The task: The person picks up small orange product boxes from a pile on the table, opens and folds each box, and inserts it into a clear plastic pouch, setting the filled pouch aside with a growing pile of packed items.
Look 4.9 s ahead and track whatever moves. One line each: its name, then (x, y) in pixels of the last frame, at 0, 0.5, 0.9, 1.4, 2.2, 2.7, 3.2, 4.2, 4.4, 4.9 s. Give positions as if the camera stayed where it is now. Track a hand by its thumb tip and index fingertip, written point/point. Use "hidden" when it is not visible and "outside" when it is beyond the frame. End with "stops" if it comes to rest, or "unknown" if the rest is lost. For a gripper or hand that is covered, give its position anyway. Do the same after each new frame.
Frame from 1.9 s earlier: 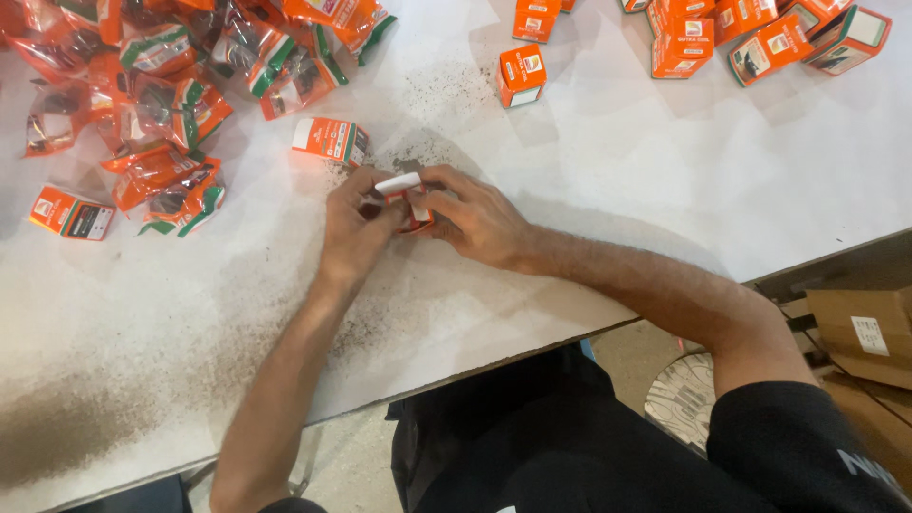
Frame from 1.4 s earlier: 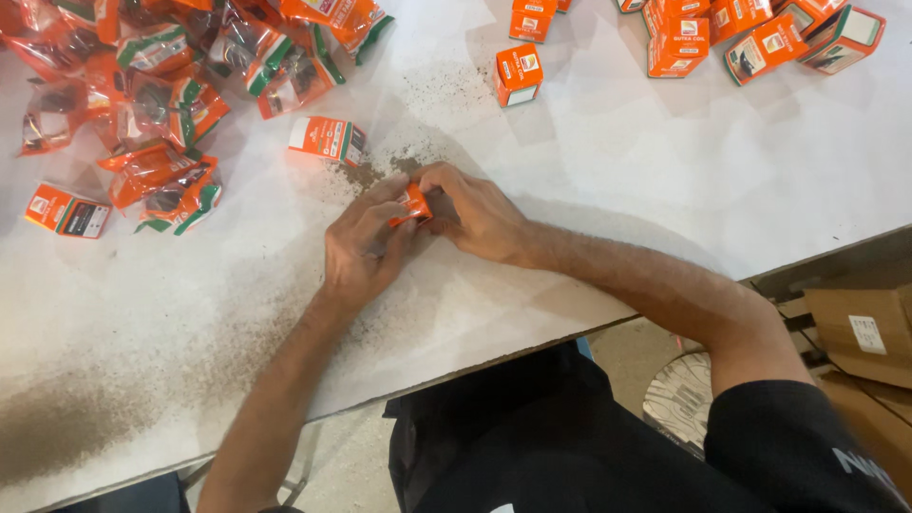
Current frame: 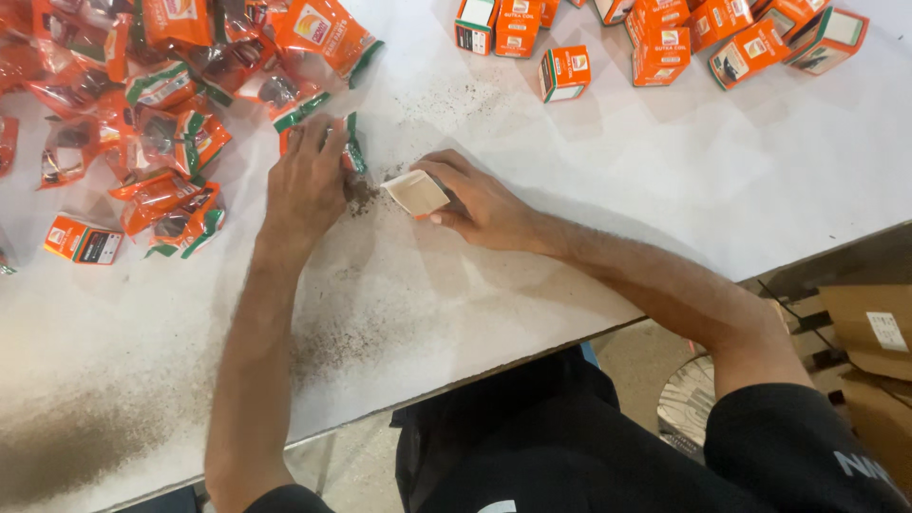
small orange product box: (425, 192) (439, 201) (427, 199) (412, 202) (418, 205) (415, 202) (418, 199) (498, 60) stops
small orange product box: hidden hidden hidden hidden (108, 330) (108, 330) (108, 330) (421, 168) (412, 187) (427, 200)
orange and green plastic pouch: (325, 143) (406, 196) (419, 199) (413, 206) hidden hidden hidden hidden hidden hidden
orange and green plastic pouch: (284, 90) (284, 90) (284, 90) (284, 90) (284, 90) (284, 90) (284, 90) (284, 90) (292, 98) (397, 220)
left hand: (335, 167)/(343, 126) (395, 218)/(396, 210) (416, 209)/(414, 192) (405, 189)/(404, 186) (399, 203)/(404, 176) (408, 218)/(407, 205) (425, 230)/(413, 219) (302, 136)/(326, 85) (292, 148)/(306, 98) (402, 228)/(376, 226)
right hand: (435, 220)/(416, 168) (434, 229)/(421, 182) (436, 230)/(422, 179) (433, 226)/(428, 170) (438, 226)/(421, 195) (434, 225)/(426, 184) (439, 223)/(415, 206) (427, 200)/(429, 145) (425, 215)/(419, 156) (428, 232)/(418, 181)

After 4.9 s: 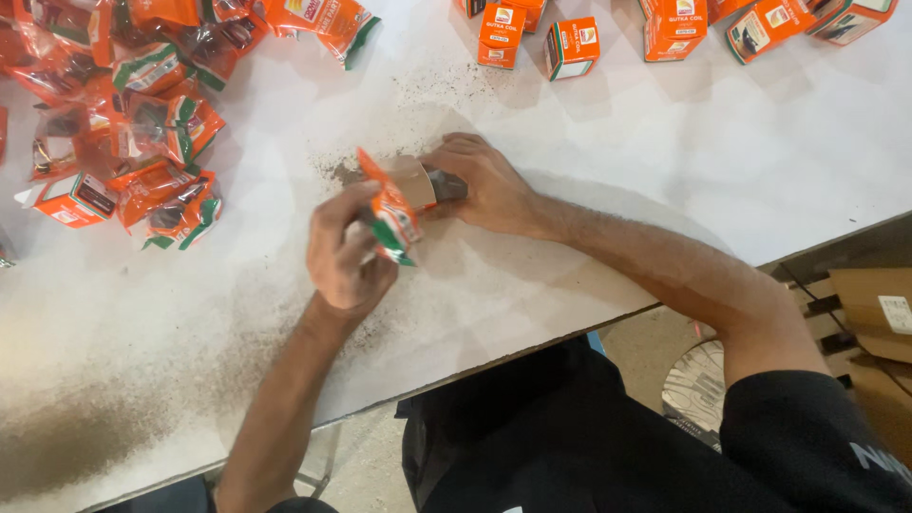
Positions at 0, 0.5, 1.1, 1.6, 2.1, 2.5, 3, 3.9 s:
small orange product box: (428, 185) (430, 180) (412, 183) (409, 189) (416, 197) stops
orange and green plastic pouch: (388, 211) (408, 176) (406, 179) (408, 190) hidden hidden hidden hidden
left hand: (402, 214)/(375, 214) (424, 196)/(410, 188) (417, 175)/(413, 157) (392, 177)/(399, 181) (416, 213)/(411, 178) (413, 204)/(410, 195) (419, 213)/(409, 196) (421, 223)/(415, 203)
right hand: (430, 219)/(418, 165) (438, 215)/(421, 164) (430, 214)/(422, 152) (429, 214)/(405, 171) (434, 214)/(432, 177) (436, 214)/(433, 173) (436, 215)/(425, 176) (429, 221)/(395, 162)

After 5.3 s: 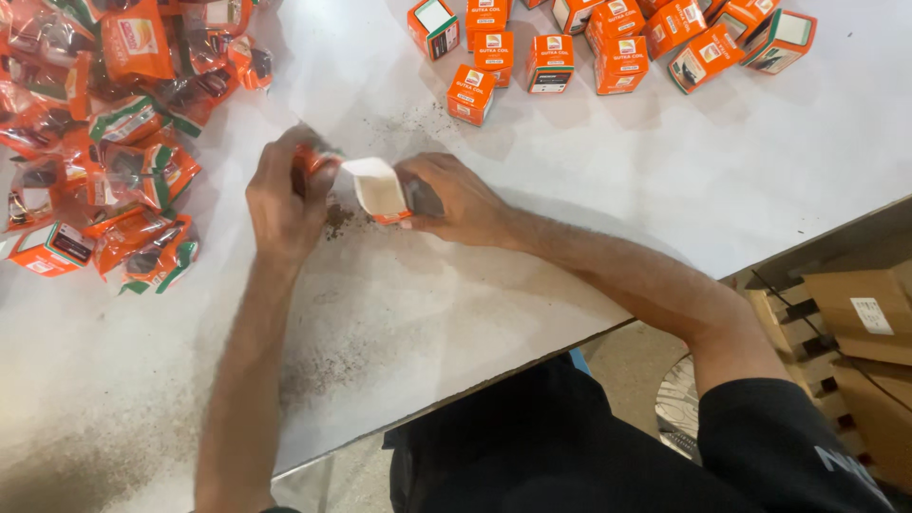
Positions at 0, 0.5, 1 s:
orange and green plastic pouch: (314, 160) (386, 202) (384, 204)
left hand: (327, 169)/(308, 140) (399, 222)/(380, 194) (376, 194)/(379, 181)

